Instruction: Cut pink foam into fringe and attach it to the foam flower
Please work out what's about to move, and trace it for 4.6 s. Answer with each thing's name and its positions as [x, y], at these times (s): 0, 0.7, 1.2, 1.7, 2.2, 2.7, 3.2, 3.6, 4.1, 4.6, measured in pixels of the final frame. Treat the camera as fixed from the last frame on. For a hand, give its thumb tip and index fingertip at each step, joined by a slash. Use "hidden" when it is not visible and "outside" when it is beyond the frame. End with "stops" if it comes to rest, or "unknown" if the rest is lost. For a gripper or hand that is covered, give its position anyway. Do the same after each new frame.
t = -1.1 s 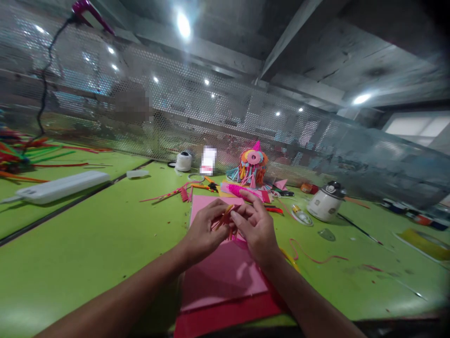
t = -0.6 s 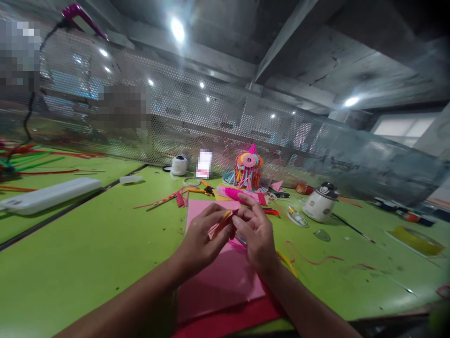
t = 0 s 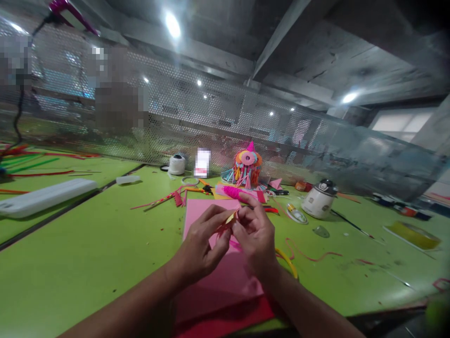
pale yellow fringed strip: [229, 222] [228, 227] [227, 227] [226, 222] [227, 218] [228, 219] [229, 218] [230, 219] [224, 220] [217, 221]
left hand: [231, 232]/[243, 215] [228, 219]/[234, 219] [228, 218]/[231, 221] [227, 216]/[229, 218] [222, 222]/[229, 217] [221, 225]/[230, 217] [222, 225]/[228, 221] [223, 225]/[229, 221] [224, 223]/[228, 218] [222, 222]/[223, 207]
right hand: [233, 222]/[241, 196] [233, 221]/[239, 194] [237, 215]/[237, 198] [235, 218]/[236, 200] [231, 224]/[238, 198] [231, 223]/[238, 198] [234, 220]/[235, 203] [235, 217]/[231, 208] [233, 215]/[230, 216] [232, 217]/[229, 219]

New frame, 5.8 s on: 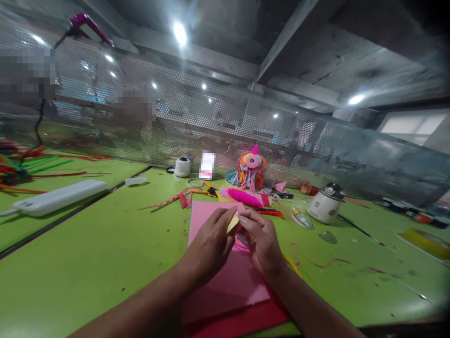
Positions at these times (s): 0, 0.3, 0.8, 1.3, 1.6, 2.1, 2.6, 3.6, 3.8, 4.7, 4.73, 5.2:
pale yellow fringed strip: [233, 223] [234, 224] [235, 225] [235, 228] [230, 226] [224, 231] [220, 232] [227, 221] [228, 221] [226, 230] [227, 232] [228, 241]
left hand: [228, 234]/[242, 209] [228, 234]/[243, 209] [231, 233]/[244, 209] [236, 245]/[244, 209] [232, 235]/[238, 206] [228, 217]/[232, 216] [227, 215]/[228, 217] [229, 218]/[233, 218] [230, 217]/[234, 216] [228, 217]/[228, 219] [229, 218]/[228, 219] [230, 227]/[229, 222]
right hand: [241, 218]/[234, 218] [242, 220]/[234, 221] [242, 222]/[236, 222] [239, 220]/[235, 222] [236, 221]/[232, 224] [233, 225]/[230, 229] [236, 220]/[235, 225] [238, 221]/[232, 218] [234, 221]/[230, 219] [234, 216]/[232, 214] [233, 216]/[231, 218] [234, 221]/[235, 225]

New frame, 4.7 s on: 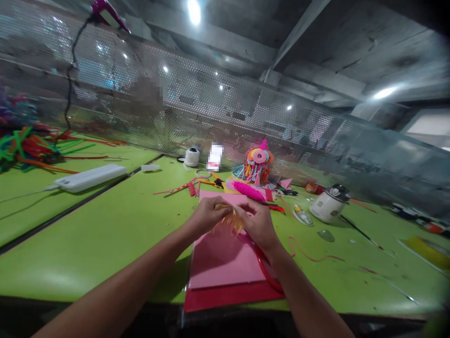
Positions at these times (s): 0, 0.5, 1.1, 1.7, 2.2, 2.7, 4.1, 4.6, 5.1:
pale yellow fringed strip: [231, 221] [231, 229] [231, 229] [231, 227] [230, 231] [225, 216] [225, 211] [226, 211] [224, 215]
scissors with red and yellow handles: [260, 253] [260, 253] [260, 253] [260, 253] [260, 253] [262, 250] [262, 255] [260, 257] [250, 256]
left hand: [233, 209]/[233, 210] [234, 217]/[233, 213] [233, 226]/[238, 206] [232, 222]/[239, 205] [235, 217]/[233, 217] [228, 205]/[224, 207] [226, 200]/[225, 200] [226, 201]/[226, 202] [227, 204]/[226, 205]
right hand: [237, 208]/[235, 209] [238, 212]/[238, 216] [239, 215]/[235, 218] [240, 214]/[238, 217] [237, 216]/[237, 220] [263, 240]/[265, 244] [259, 284]/[250, 253] [268, 297]/[251, 253] [246, 275]/[244, 253]

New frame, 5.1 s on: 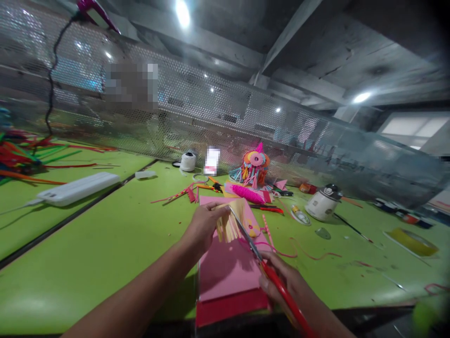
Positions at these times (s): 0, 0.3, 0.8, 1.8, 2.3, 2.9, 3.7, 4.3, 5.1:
pale yellow fringed strip: [230, 221] [231, 217] [234, 220] [235, 221] [232, 223] [214, 220] [214, 216] [206, 210] [214, 217]
small pale yellow fringe piece: hidden hidden hidden hidden hidden [231, 237] [231, 237] [230, 237] [272, 213]
scissors with red and yellow handles: [262, 262] [257, 260] [259, 261] [258, 262] [257, 262] [257, 253] [307, 238] stops
left hand: [232, 210]/[231, 211] [231, 208]/[230, 210] [232, 207]/[231, 210] [235, 208]/[233, 213] [234, 209]/[232, 214] [219, 207]/[218, 209] [221, 202]/[218, 202] [213, 196]/[209, 197] [223, 203]/[221, 205]
right hand: [257, 281]/[252, 258] [252, 273]/[249, 251] [256, 275]/[252, 253] unknown

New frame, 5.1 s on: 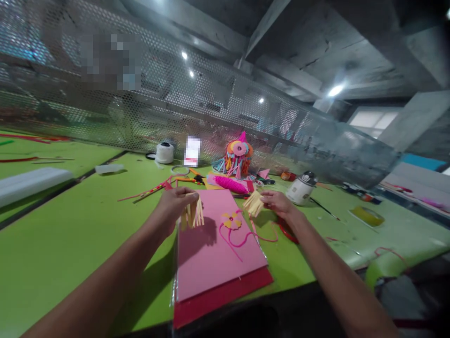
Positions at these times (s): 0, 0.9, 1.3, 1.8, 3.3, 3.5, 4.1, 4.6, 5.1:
pale yellow fringed strip: [193, 213] [207, 232] [215, 224] [212, 226] [199, 215] [201, 217] [206, 221] [209, 224] [211, 226]
small pale yellow fringe piece: [254, 204] [263, 210] stops
left hand: [201, 197]/[199, 199] [220, 212]/[215, 207] [221, 212]/[219, 210] [219, 208]/[214, 216] [206, 207]/[208, 205] [211, 209]/[209, 207] [218, 213]/[215, 210] [220, 213]/[218, 218] [223, 216]/[219, 221]
right hand: [259, 200]/[258, 197] [217, 211]/[216, 216] [226, 208]/[225, 213] [223, 210]/[223, 216] [233, 197]/[229, 195] [213, 213]/[206, 209] [243, 186]/[241, 185] [279, 196]/[280, 194] unknown

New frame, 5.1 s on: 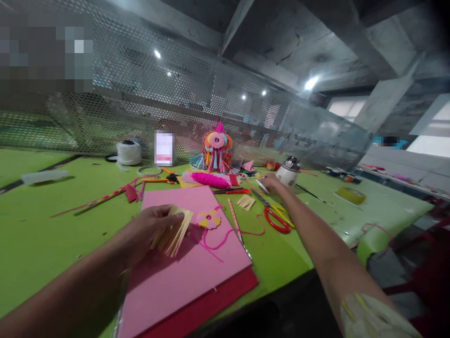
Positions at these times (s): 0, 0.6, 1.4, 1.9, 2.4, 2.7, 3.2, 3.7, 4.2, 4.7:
pale yellow fringed strip: [173, 232] [174, 238] [176, 234] [149, 234] [175, 244] [181, 232] [185, 234] [182, 242] [191, 242] [190, 250]
thin white tape roll: [265, 194] [263, 193] [242, 190] [156, 208] [178, 201] [187, 210] [190, 214] [188, 214] [187, 205] [190, 215]
left hand: [189, 217]/[186, 224] [191, 221]/[187, 230] [188, 220]/[185, 225] [160, 215]/[168, 216] [183, 228]/[192, 226] [192, 237]/[197, 240] [191, 233]/[197, 236] [188, 232]/[195, 235] [196, 233]/[202, 233] [197, 239]/[201, 245]

